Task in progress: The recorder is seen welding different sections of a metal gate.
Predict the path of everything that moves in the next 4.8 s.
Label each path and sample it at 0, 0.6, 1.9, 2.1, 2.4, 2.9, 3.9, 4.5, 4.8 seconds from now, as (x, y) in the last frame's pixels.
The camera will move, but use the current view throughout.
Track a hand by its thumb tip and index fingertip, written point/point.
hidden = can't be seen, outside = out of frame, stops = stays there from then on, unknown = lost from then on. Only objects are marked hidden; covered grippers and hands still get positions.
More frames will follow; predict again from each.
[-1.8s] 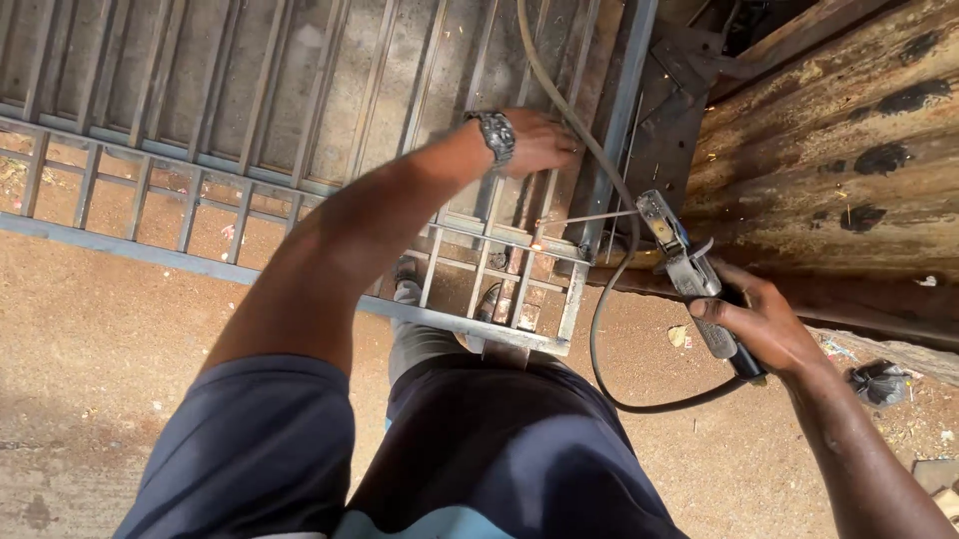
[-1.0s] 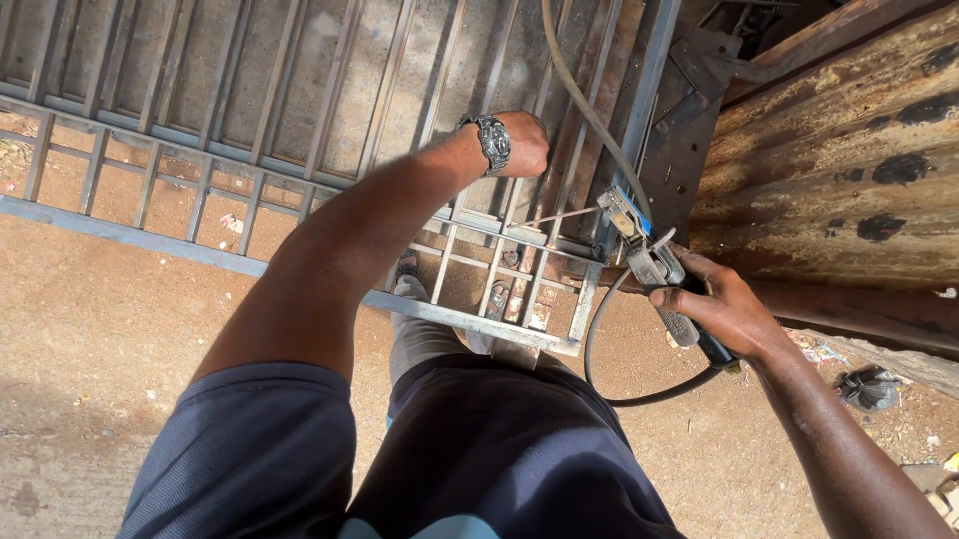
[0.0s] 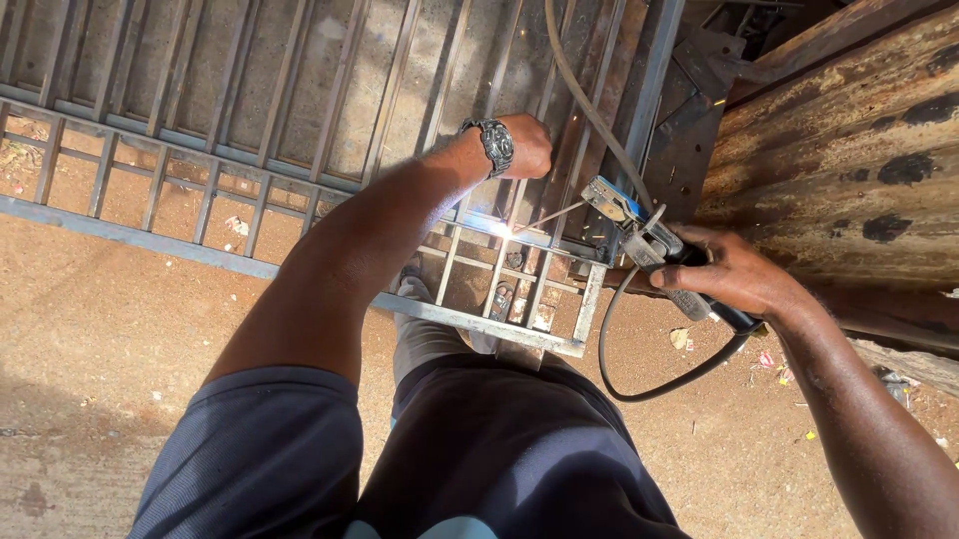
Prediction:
welding electrode holder with rod and cable: (655, 249) (656, 245) (627, 248) (609, 244) (599, 243) (594, 240) (593, 233) (603, 233) (597, 227)
left hand: (520, 162)/(518, 160) (524, 163)/(521, 164) (469, 134)/(476, 134) (469, 144)/(471, 142) (474, 145)/(468, 141) (477, 147)/(474, 145) (481, 146)/(479, 145) (483, 144)/(483, 142) (479, 137)/(491, 139)
right hand: (661, 283)/(660, 239) (662, 277)/(667, 231) (629, 281)/(641, 233) (609, 278)/(627, 227) (599, 275)/(620, 231) (598, 275)/(615, 225) (601, 271)/(614, 222) (610, 260)/(618, 223) (600, 262)/(615, 213)

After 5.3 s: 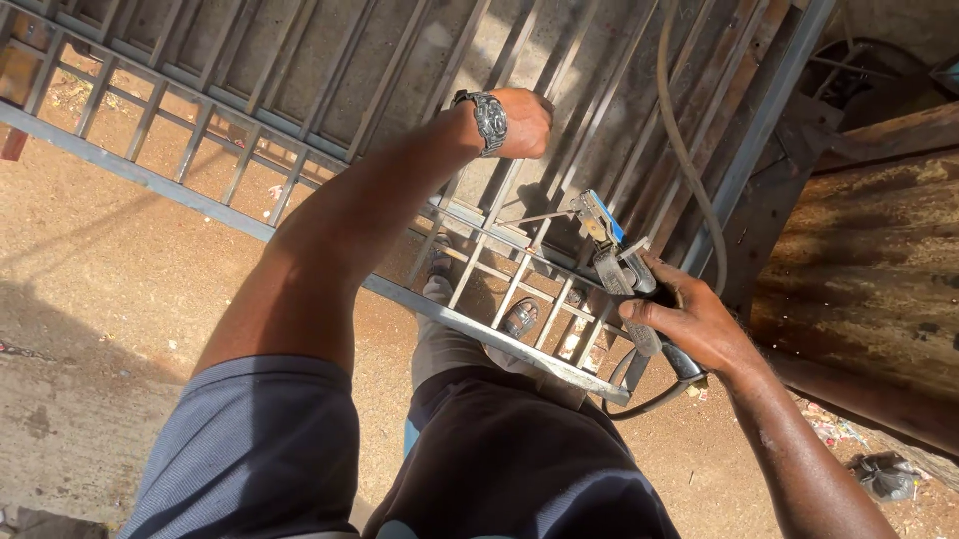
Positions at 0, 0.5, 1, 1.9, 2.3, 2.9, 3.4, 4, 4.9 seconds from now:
welding electrode holder with rod and cable: (626, 275) (624, 276) (707, 332) (732, 411) (676, 472) (739, 265) (675, 208) (673, 221) (673, 221)
L-shaped metal try square: (793, 160) (793, 160) (793, 160) (793, 160) hidden hidden hidden (782, 164) (820, 386)
left hand: (514, 135)/(515, 135) (517, 136)/(515, 138) (456, 187)/(443, 180) (484, 166)/(517, 151) (509, 165)/(506, 167) (509, 159)/(516, 174) (502, 155)/(514, 170) (496, 170)/(505, 180) (507, 170)/(502, 167)
right hand: (623, 311)/(647, 264) (620, 314)/(646, 262) (698, 360)/(731, 317) (703, 430)/(745, 416) (647, 476)/(663, 460) (684, 293)/(774, 281) (643, 229)/(708, 217) (744, 172)/(762, 193) (734, 388)/(759, 373)

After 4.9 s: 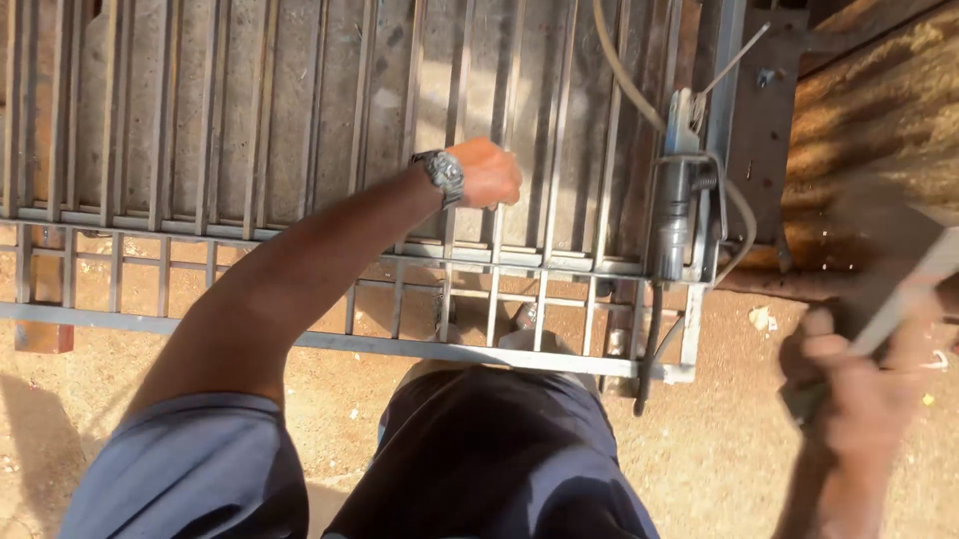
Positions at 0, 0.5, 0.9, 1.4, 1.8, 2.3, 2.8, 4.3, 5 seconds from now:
welding electrode holder with rod and cable: (679, 187) (679, 187) (679, 187) (679, 187) (679, 187) (679, 187) (679, 187) (653, 264) (640, 269)
L-shaped metal try square: (884, 322) (424, 308) (429, 304) (451, 288) (525, 333) (774, 139) (775, 76) hidden hidden
left hand: (500, 201)/(494, 201) (493, 184)/(492, 191) (497, 185)/(495, 191) (488, 185)/(495, 191) (498, 193)/(495, 198) (499, 193)/(498, 198) (490, 209)/(509, 196) (239, 303)/(217, 339) (231, 310)/(214, 346)
right hand: (797, 344)/(817, 321) (464, 376)/(455, 313) (473, 364)/(462, 305) (475, 354)/(469, 298) (544, 397)/(549, 336) (759, 182)/(771, 160) (752, 121)/(759, 105) (663, 316)/(670, 227) (658, 329)/(659, 237)

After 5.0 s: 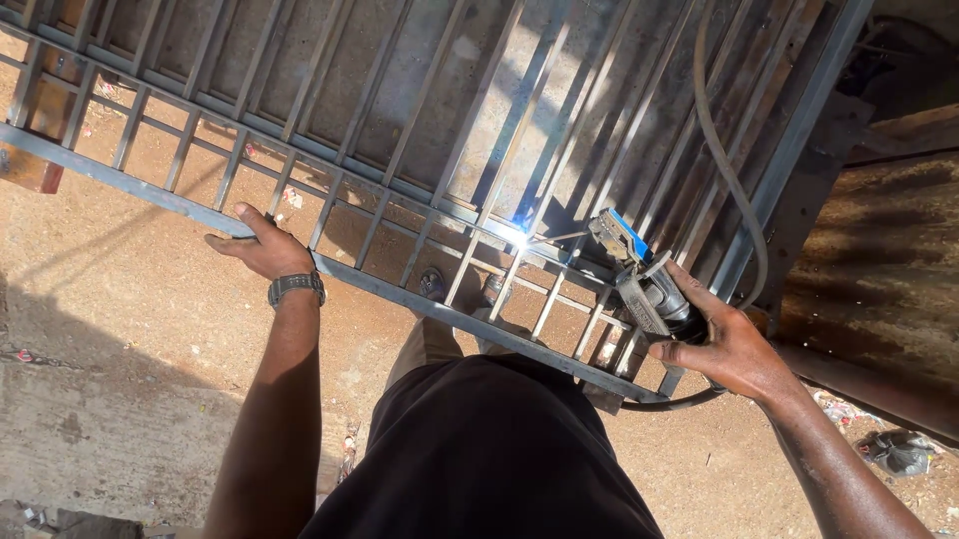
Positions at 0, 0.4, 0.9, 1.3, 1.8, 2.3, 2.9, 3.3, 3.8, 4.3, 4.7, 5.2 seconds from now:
welding electrode holder with rod and cable: (653, 295) (653, 293) (655, 291) (657, 288) (667, 284) (650, 270) (614, 265) (608, 261) (605, 264) stops
left hand: (239, 209)/(206, 239) (240, 207)/(207, 236) (240, 207)/(207, 236) (242, 208)/(204, 233) (516, 159)/(496, 136) (534, 140)/(532, 134) (535, 136)/(535, 132) (537, 143)/(534, 136) (528, 141)/(525, 131) stops
right hand: (655, 356)/(679, 271) (658, 354)/(679, 270) (661, 354)/(680, 270) (665, 347)/(682, 267) (673, 338)/(689, 262) (655, 331)/(682, 243) (617, 321)/(639, 236) (615, 315)/(631, 238) (613, 320)/(626, 239) (613, 319)/(626, 240) (615, 322)/(625, 243) (609, 327)/(624, 242)

